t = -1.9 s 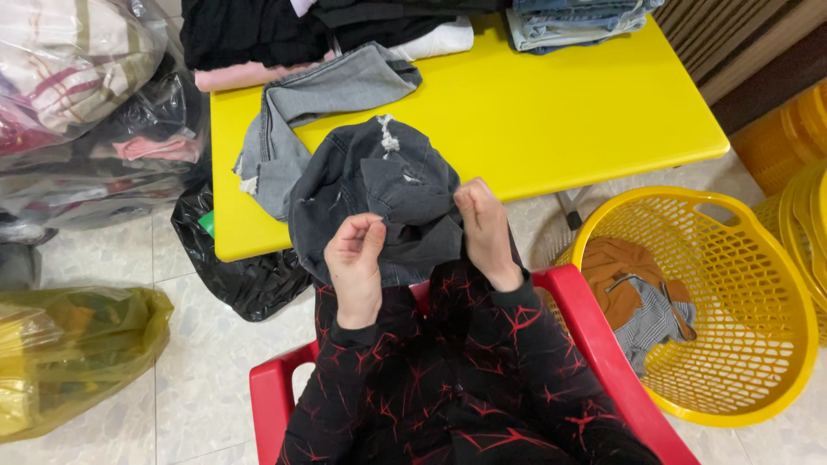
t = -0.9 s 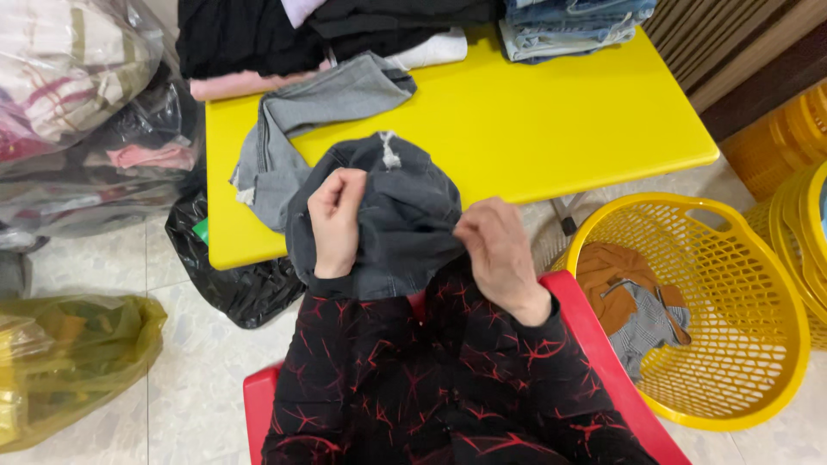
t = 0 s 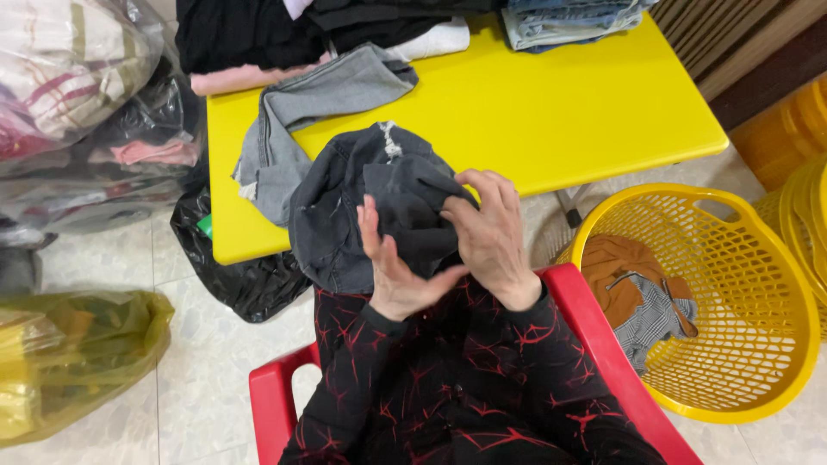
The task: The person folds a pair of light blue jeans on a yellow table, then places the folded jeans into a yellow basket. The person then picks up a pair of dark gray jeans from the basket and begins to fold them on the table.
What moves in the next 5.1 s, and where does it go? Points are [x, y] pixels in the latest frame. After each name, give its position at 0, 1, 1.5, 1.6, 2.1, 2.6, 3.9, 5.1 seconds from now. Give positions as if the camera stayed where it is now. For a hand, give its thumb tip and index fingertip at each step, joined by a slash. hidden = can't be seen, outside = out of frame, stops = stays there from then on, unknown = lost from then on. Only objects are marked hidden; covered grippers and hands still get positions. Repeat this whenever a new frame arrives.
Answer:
left hand: [461, 266]/[378, 239] [376, 178]/[361, 133] [446, 246]/[423, 228] [438, 233]/[419, 222] [375, 216]/[385, 227] [395, 213]/[400, 226] [415, 223]/[415, 231] [418, 230]/[416, 239]
right hand: [451, 214]/[450, 204] [553, 200]/[555, 199] [506, 223]/[505, 224] [475, 247]/[477, 247] [472, 233]/[479, 225] [517, 212]/[517, 201] [516, 238]/[517, 236] [483, 206]/[487, 203]

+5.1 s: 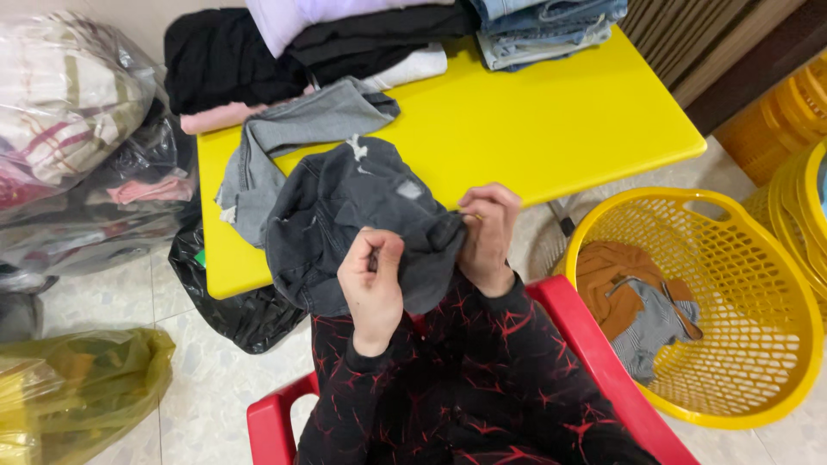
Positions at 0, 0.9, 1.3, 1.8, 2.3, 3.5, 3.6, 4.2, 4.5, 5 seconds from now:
left hand: [401, 237]/[400, 246] [369, 225]/[353, 230] [410, 248]/[393, 236] [372, 245]/[371, 245] [365, 255]/[370, 256] [377, 238]/[375, 227] [387, 241]/[387, 240] [371, 245]/[370, 236] [392, 231]/[394, 221] [358, 226]/[367, 233]
right hand: [463, 208]/[468, 205] [466, 225]/[470, 216] [468, 229]/[474, 221] [453, 240]/[454, 233] [441, 248]/[427, 229] [420, 263]/[431, 246] [428, 242]/[437, 230] [468, 200]/[465, 201] [451, 216]/[447, 215] [433, 255]/[437, 239]

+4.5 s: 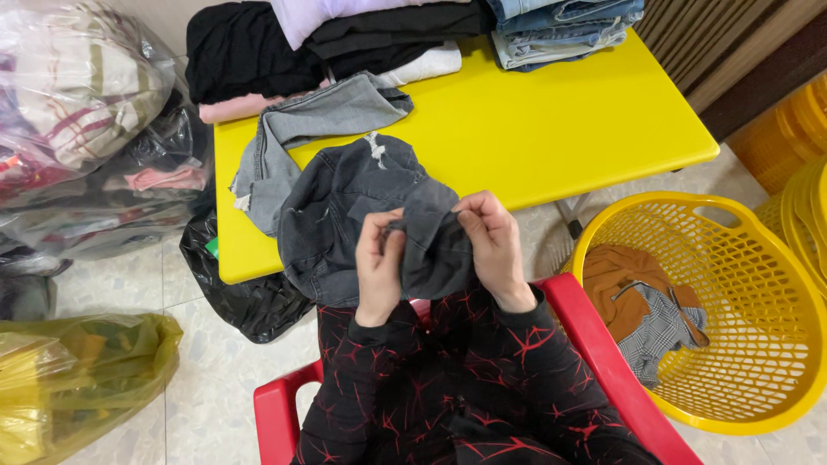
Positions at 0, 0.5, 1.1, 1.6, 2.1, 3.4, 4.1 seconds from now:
left hand: [401, 228]/[403, 218] [368, 221]/[376, 229] [359, 228]/[372, 232] [396, 240]/[397, 238] [350, 222]/[368, 222] [405, 236]/[411, 221] [346, 220]/[350, 209]
right hand: [460, 215]/[456, 215] [441, 252]/[446, 237] [487, 232]/[489, 219] [489, 219]/[493, 214] [445, 241]/[453, 235] [458, 225]/[463, 214] [468, 242]/[472, 235]

